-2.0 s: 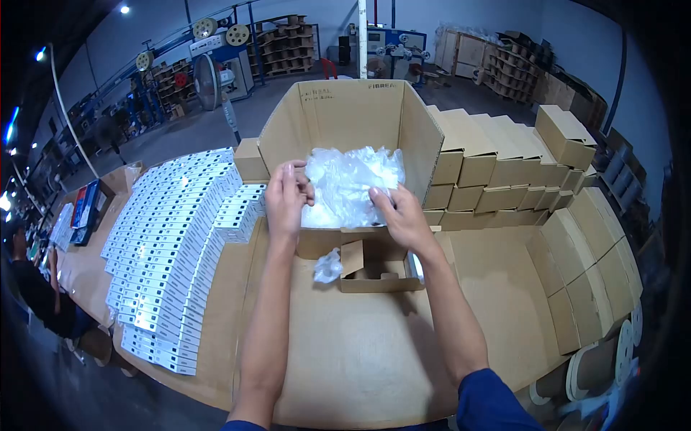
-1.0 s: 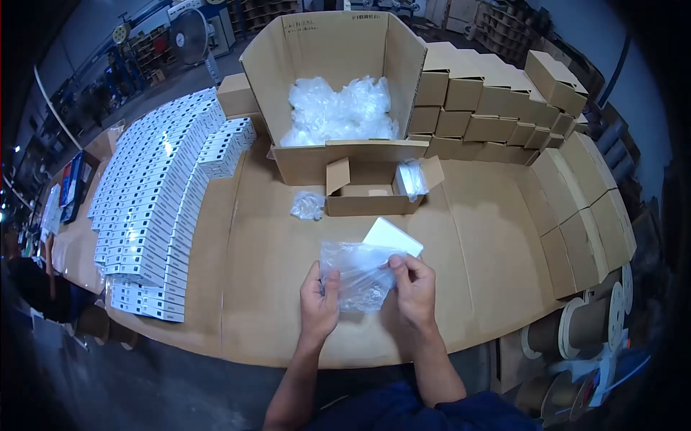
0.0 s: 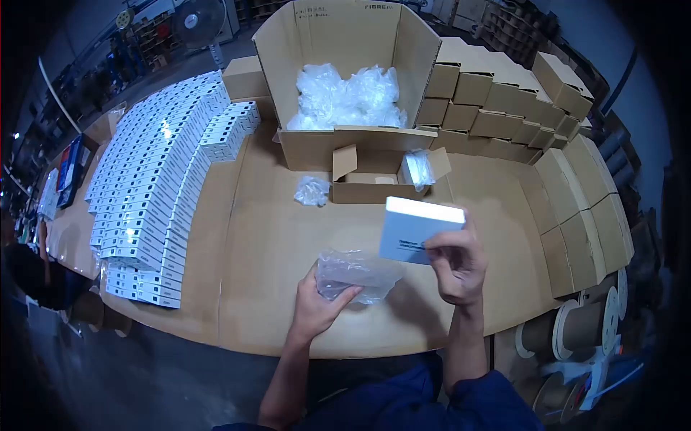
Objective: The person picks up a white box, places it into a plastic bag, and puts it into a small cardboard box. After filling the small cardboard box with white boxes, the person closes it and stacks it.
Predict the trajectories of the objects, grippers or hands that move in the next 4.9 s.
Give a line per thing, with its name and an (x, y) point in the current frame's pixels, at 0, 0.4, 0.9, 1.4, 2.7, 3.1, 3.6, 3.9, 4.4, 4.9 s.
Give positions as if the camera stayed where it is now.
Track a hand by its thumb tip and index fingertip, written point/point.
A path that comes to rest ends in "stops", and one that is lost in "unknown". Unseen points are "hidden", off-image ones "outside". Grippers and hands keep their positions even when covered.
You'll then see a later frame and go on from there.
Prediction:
small white box: (421, 231) (374, 243) (353, 252) (349, 249) (356, 270) (356, 278) (359, 274) (354, 268) (382, 191) (402, 157)
clear plastic bag: (357, 277) (361, 281) (353, 290) (347, 278) (352, 268) (351, 272) (355, 275) (352, 269) (378, 188) (402, 153)
left hand: (358, 287)/(346, 265) (361, 287)/(346, 267) (323, 266)/(336, 254) (313, 264)/(328, 251) (331, 262)/(344, 263) (325, 260)/(338, 259) (349, 284)/(351, 267) (344, 276)/(348, 263) (335, 231)/(329, 191) (339, 223)/(338, 180)
right hand: (427, 247)/(430, 240) (398, 258)/(383, 250) (385, 250)/(371, 216) (378, 264)/(378, 259) (382, 260)/(377, 252) (365, 284)/(360, 265) (367, 284)/(364, 264) (372, 273)/(369, 254) (402, 210)/(408, 204) (410, 174)/(413, 167)

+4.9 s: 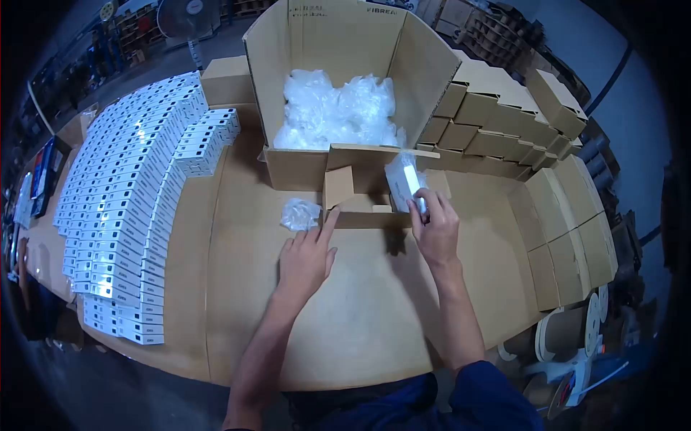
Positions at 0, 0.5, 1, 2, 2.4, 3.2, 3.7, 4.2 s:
clear plastic bag: (300, 213) (300, 213) (300, 213) (300, 213) (301, 216) (331, 269) (340, 304) (359, 330)
small white box: hidden hidden (183, 168) (192, 170) (290, 171) (364, 250) (380, 301) (382, 294)
left hand: (332, 253)/(334, 209) (328, 253)/(330, 209) (215, 205)/(201, 178) (186, 192)/(185, 171) (274, 215)/(264, 203) (279, 239)/(288, 242) (322, 293)/(339, 296) (349, 306)/(350, 319)
right hand: (412, 204)/(417, 197) (402, 200)/(405, 201) (332, 205)/(325, 181) (197, 160)/(197, 156) (298, 174)/(282, 176) (362, 274)/(360, 269) (367, 322)/(363, 320) (377, 317)/(377, 312)

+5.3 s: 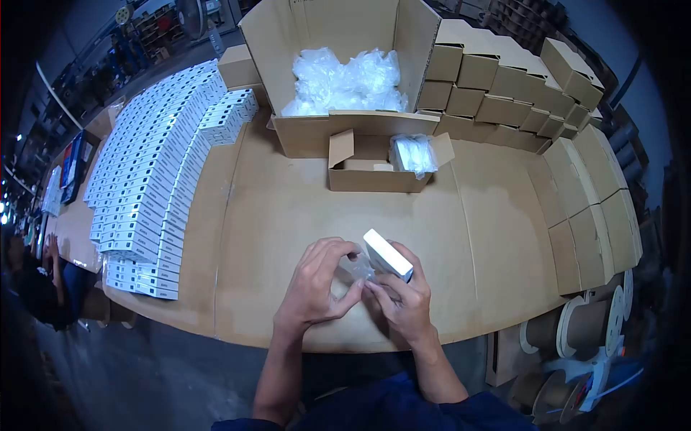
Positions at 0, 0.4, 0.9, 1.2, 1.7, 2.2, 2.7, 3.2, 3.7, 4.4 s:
clear plastic bag: (357, 268) (361, 279) (361, 266) (364, 270) (345, 268) (352, 268) (365, 285) (364, 283) (357, 286) (343, 281)
small white box: (388, 256) (399, 253) (397, 255) (398, 254) (395, 262) (416, 248) (390, 242) (387, 236) (359, 244) (336, 245)
left hand: (357, 281)/(356, 250) (362, 282)/(346, 252) (367, 279)/(361, 255) (359, 274)/(351, 263) (283, 246)/(282, 223) (364, 286)/(349, 260) (373, 298)/(357, 269) (368, 298)/(353, 266) (351, 279)/(348, 257) (312, 264)/(324, 250)
right hand: (368, 286)/(375, 278) (378, 279)/(386, 272) (378, 280)/(383, 273) (379, 278)/(383, 272) (380, 285)/(384, 282) (417, 265)/(411, 252) (407, 251)/(400, 245) (407, 246)/(396, 241) (386, 236)/(363, 236) (371, 258)/(372, 253)

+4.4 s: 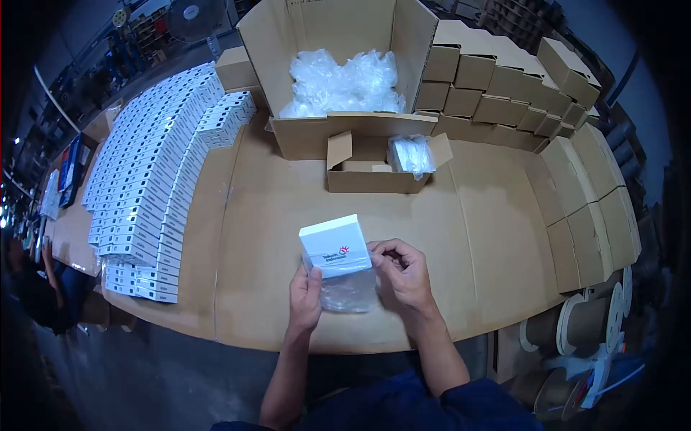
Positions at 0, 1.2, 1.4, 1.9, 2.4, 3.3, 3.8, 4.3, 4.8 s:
clear plastic bag: (343, 282) (350, 289) (346, 292) (353, 287) (347, 280) (341, 269) (349, 270) (342, 267) (354, 276)
small white box: (336, 247) (342, 260) (344, 267) (348, 265) (350, 269) (341, 271) (349, 271) (346, 273) (356, 275)
left hand: (312, 266)/(324, 251) (311, 258)/(324, 237) (314, 266)/(318, 239) (323, 269)/(320, 236) (315, 267)/(319, 262) (298, 259)/(306, 252) (331, 268)/(339, 259) (315, 258)/(332, 259) (316, 264)/(319, 252)
right hand: (371, 259)/(371, 254) (373, 267)/(374, 262) (374, 273)/(375, 264) (379, 264)/(385, 251) (377, 267)/(385, 252) (375, 269)/(387, 239) (361, 275)/(358, 268) (363, 285)/(358, 268) (361, 284)/(359, 266)

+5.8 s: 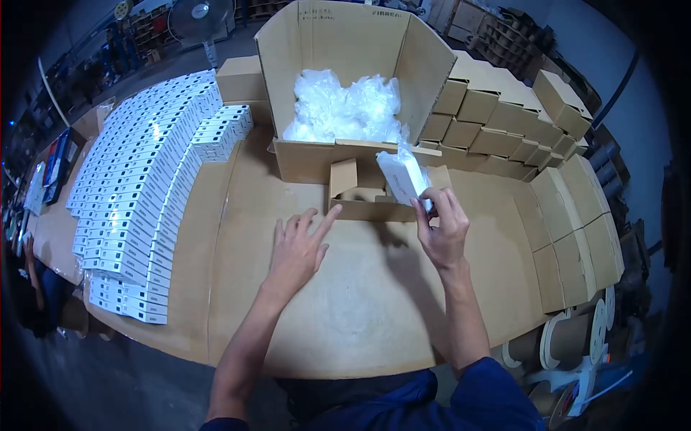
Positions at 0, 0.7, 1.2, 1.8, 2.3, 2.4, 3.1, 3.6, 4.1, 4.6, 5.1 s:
clear plastic bag: (405, 173) (397, 177) (395, 179) stops
small white box: hidden hidden hidden (205, 149) (208, 152) (207, 153) (345, 95) (388, 59) (392, 55) (400, 156) (391, 269)
clear plastic bag: hidden hidden hidden hidden hidden hidden hidden (331, 88) (363, 53) (354, 196) (353, 286)
left hand: (323, 247)/(335, 207) (321, 235)/(332, 198) (306, 239)/(312, 198) (207, 170)/(202, 142) (204, 165)/(203, 147) (202, 164)/(202, 151) (305, 122)/(309, 110) (319, 71)/(320, 69) (340, 33)/(337, 32) (362, 191)/(351, 179) (330, 283)/(313, 272)
right hand: (415, 201)/(422, 197) (396, 193)/(401, 192) (402, 194)/(407, 191) (236, 162)/(226, 135) (233, 156)/(223, 125) (233, 153)/(224, 121) (352, 101)/(336, 100) (373, 66)/(371, 59) (366, 58)/(370, 65) (394, 175)/(385, 173) (368, 297)/(376, 295)

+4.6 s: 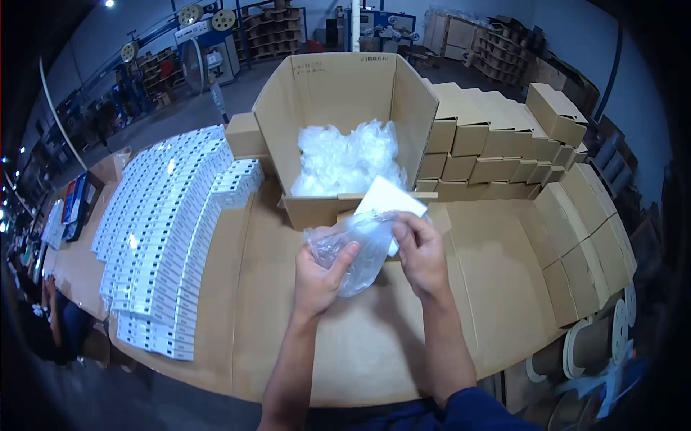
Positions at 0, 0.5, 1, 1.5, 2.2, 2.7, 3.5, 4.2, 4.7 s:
small white box: (388, 212) (391, 309) (389, 332) (404, 318) (407, 307) (400, 312) (363, 323) (353, 317) (352, 332)
clear plastic bag: (351, 251) (356, 326) (362, 349) (361, 318) (362, 345) (362, 342) (364, 345) (350, 340) (353, 328)
left hand: (357, 246)/(349, 235) (332, 326)/(317, 318) (350, 309)/(340, 315) (359, 348)/(337, 315) (363, 355)/(343, 332) (360, 354)/(342, 332) (366, 354)/(343, 327) (325, 332)/(338, 322) (321, 333)/(331, 313)
right hand: (382, 231)/(378, 227) (372, 334)/(380, 332) (379, 350)/(387, 350) (391, 334)/(388, 333) (418, 318)/(436, 291) (410, 319)/(416, 302) (387, 324)/(368, 322) (380, 322)/(378, 318) (376, 331)/(376, 307)

